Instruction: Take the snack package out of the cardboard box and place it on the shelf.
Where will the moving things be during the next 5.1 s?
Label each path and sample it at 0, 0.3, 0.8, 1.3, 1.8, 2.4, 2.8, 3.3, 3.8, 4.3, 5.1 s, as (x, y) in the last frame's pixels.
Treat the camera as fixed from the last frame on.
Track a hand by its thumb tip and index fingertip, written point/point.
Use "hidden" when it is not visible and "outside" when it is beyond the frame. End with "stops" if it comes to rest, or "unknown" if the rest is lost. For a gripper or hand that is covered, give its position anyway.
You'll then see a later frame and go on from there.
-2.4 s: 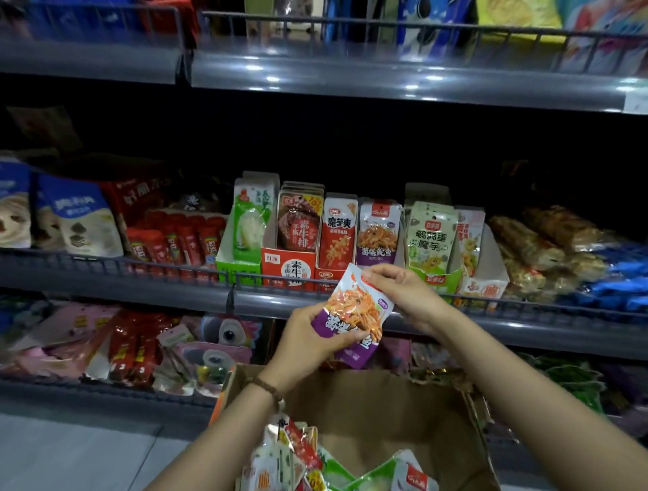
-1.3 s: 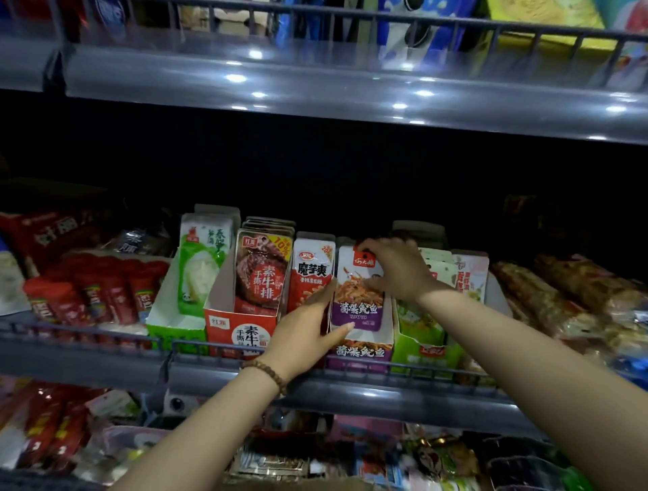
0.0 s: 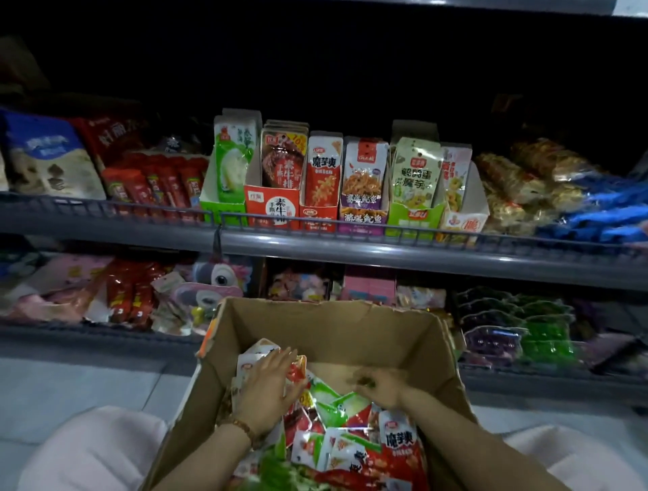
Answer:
green bamboo shoot snack packet: (331, 397) (333, 401) (348, 352) (272, 237) (230, 173) (230, 168) (232, 167) stops
white and orange vegetable snack packet: hidden hidden (347, 399) (347, 399) (347, 399) (347, 399) (347, 399) (347, 399) (347, 399) (347, 408) (368, 291)
left hand: (307, 379)/(297, 343) (318, 380)/(305, 349) (330, 334)/(323, 340) (243, 240)/(248, 246) (205, 183)/(208, 180) (220, 194)/(204, 175) (219, 195)/(201, 174) (247, 231)/(231, 199) (300, 354)/(289, 324) (312, 385)/(299, 358) (360, 310)/(366, 307)
right hand: (341, 382)/(349, 381) (363, 398)/(366, 394) (338, 326)/(343, 327) (293, 234)/(303, 208) (245, 174)/(259, 131) (231, 166)/(229, 123) (235, 167)/(237, 118) (253, 198)/(257, 153) (331, 350)/(326, 323) (349, 395)/(344, 397) (383, 263)/(383, 255)

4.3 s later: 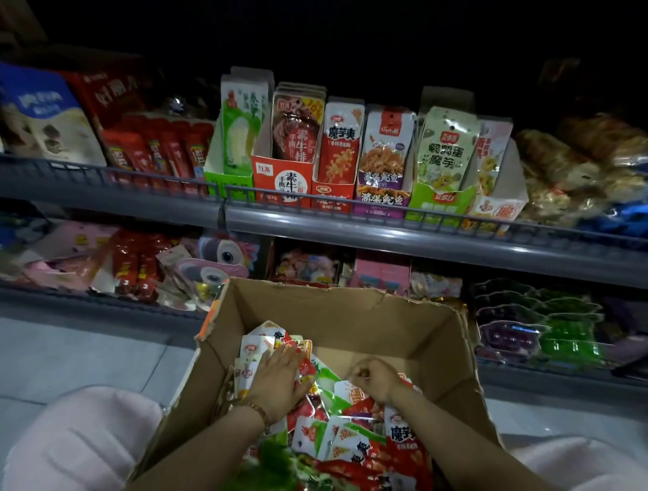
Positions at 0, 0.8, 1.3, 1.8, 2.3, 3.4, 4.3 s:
white and orange vegetable snack packet: (352, 397) (384, 282) (507, 191) (498, 151) (486, 163) (490, 158) (490, 158)
red and white konjac snack packet: hidden hidden hidden hidden hidden (367, 413) (352, 340)
left hand: (318, 375)/(305, 343) (374, 301)/(381, 298) (483, 210)/(488, 201) (497, 179)/(481, 128) (495, 182)/(477, 133) (328, 393)/(313, 351) (333, 321)/(333, 302)
right hand: (354, 382)/(350, 385) (404, 250)/(403, 242) (522, 183)/(513, 158) (507, 133)/(507, 112) (492, 144)/(492, 124) (352, 399)/(359, 408) (376, 300)/(365, 302)

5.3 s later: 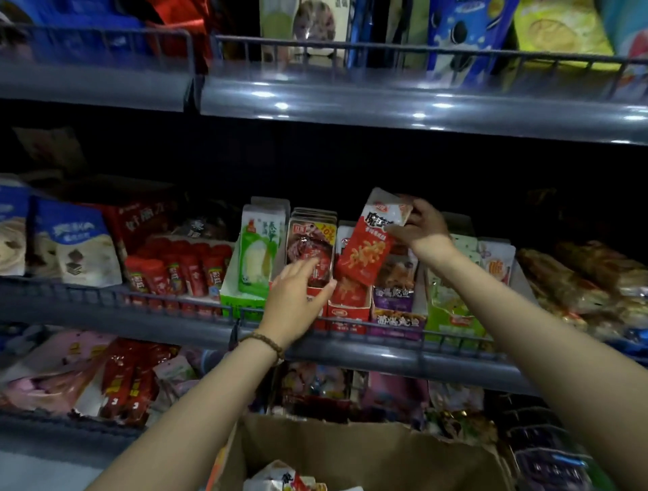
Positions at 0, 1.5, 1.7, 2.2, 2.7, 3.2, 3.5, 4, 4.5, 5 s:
red and white konjac snack packet: (373, 237) (352, 262) stops
green bamboo shoot snack packet: outside outside outside outside (276, 438) (235, 317) (243, 235) (244, 251) (251, 258) (256, 255)
left hand: (334, 279)/(318, 251) outside/(319, 467) outside outside/(345, 474) (277, 421)/(290, 427) (240, 321)/(251, 335) (226, 266)/(222, 248) (236, 302)/(225, 268) (236, 310)/(223, 277) (296, 456)/(291, 398)
right hand: (385, 228)/(396, 206) outside/(372, 490) outside (360, 480)/outside (309, 393)/(328, 324) (264, 312)/(264, 248) (267, 238)/(276, 190) (258, 248)/(259, 202) (259, 257)/(265, 210) (321, 414)/(323, 364)

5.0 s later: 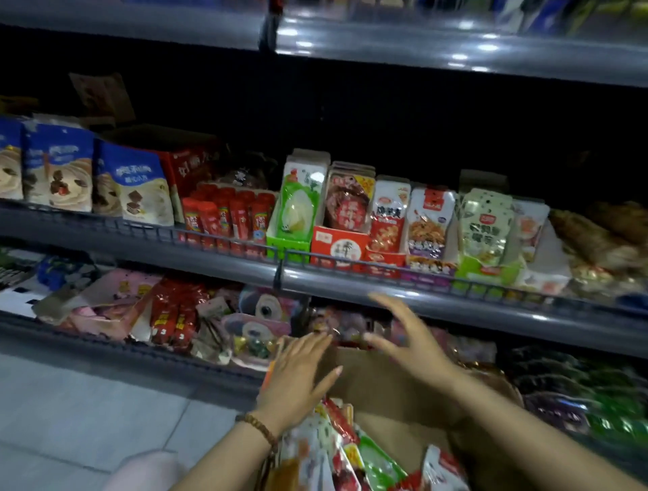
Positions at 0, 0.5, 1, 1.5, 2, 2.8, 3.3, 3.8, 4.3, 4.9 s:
red and white konjac snack packet: hidden (341, 424) (355, 411) (375, 362) (384, 288) (387, 221) stops
white and orange vegetable snack packet: hidden hidden hidden hidden hidden hidden hidden hidden (334, 423) (392, 357)
left hand: (343, 366)/(334, 326) (330, 428)/(315, 402) (339, 420)/(322, 404) (356, 322)/(367, 347) (384, 233)/(388, 242) (386, 247)/(367, 220) (387, 273)/(368, 235) (362, 429)/(344, 380) (354, 445)/(322, 405) (387, 382)/(388, 383)
right hand: (364, 337)/(366, 296) (353, 433)/(353, 427) (381, 417)/(387, 423) (398, 373)/(399, 349) (396, 286)/(388, 230) (387, 222)/(391, 186) (395, 235)/(405, 197) (392, 414)/(386, 381) (345, 441)/(351, 446) (439, 368)/(434, 370)

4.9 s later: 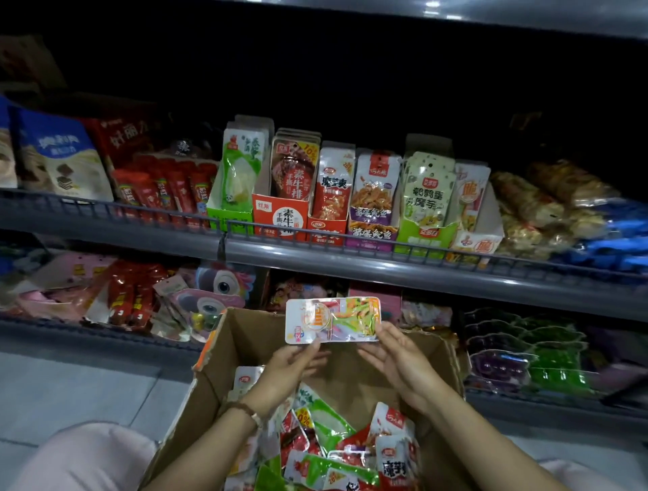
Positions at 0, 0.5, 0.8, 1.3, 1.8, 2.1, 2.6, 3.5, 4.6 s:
white and orange vegetable snack packet: (333, 320) (419, 280) (465, 222) (462, 202) (457, 206) (464, 201) (469, 195) stops
green bamboo shoot packet with panda: (324, 417) (324, 417) (324, 417) (324, 417) (324, 417) (324, 417) (324, 417) (323, 418) (257, 222)
left hand: (322, 342)/(327, 344) (416, 256)/(407, 287) (470, 198)/(464, 217) (469, 182)/(458, 162) (476, 222)/(460, 192) (472, 222)/(451, 198) (343, 363)/(330, 322) (301, 418)/(287, 381) (251, 215)/(227, 241)
right hand: (373, 326)/(368, 328) (449, 270)/(464, 227) (491, 186)/(486, 180) (484, 166)/(483, 159) (477, 182)/(478, 168) (487, 177)/(491, 159) (381, 344)/(377, 328) (336, 420)/(348, 423) (269, 219)/(262, 144)

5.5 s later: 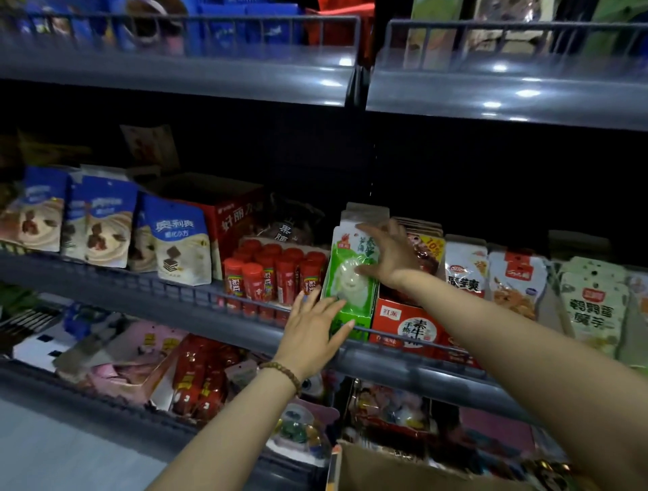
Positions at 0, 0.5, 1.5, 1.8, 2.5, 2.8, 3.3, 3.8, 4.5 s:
pale green quail egg konjac packet: outside outside outside outside (567, 456) (636, 376) (605, 302) (588, 315) outside
left hand: (353, 317)/(345, 290) (365, 349)/(350, 311) outside/(339, 459) outside/(353, 463) (555, 423)/(562, 432) (629, 349)/(626, 355) (593, 286)/(579, 279) (581, 329)/(557, 292) outside/(383, 462)
right hand: (354, 267)/(358, 224) (374, 290)/(380, 245) outside outside (629, 418)/(603, 375) outside (621, 304)/(636, 254) (598, 325)/(611, 275) outside/(462, 484)

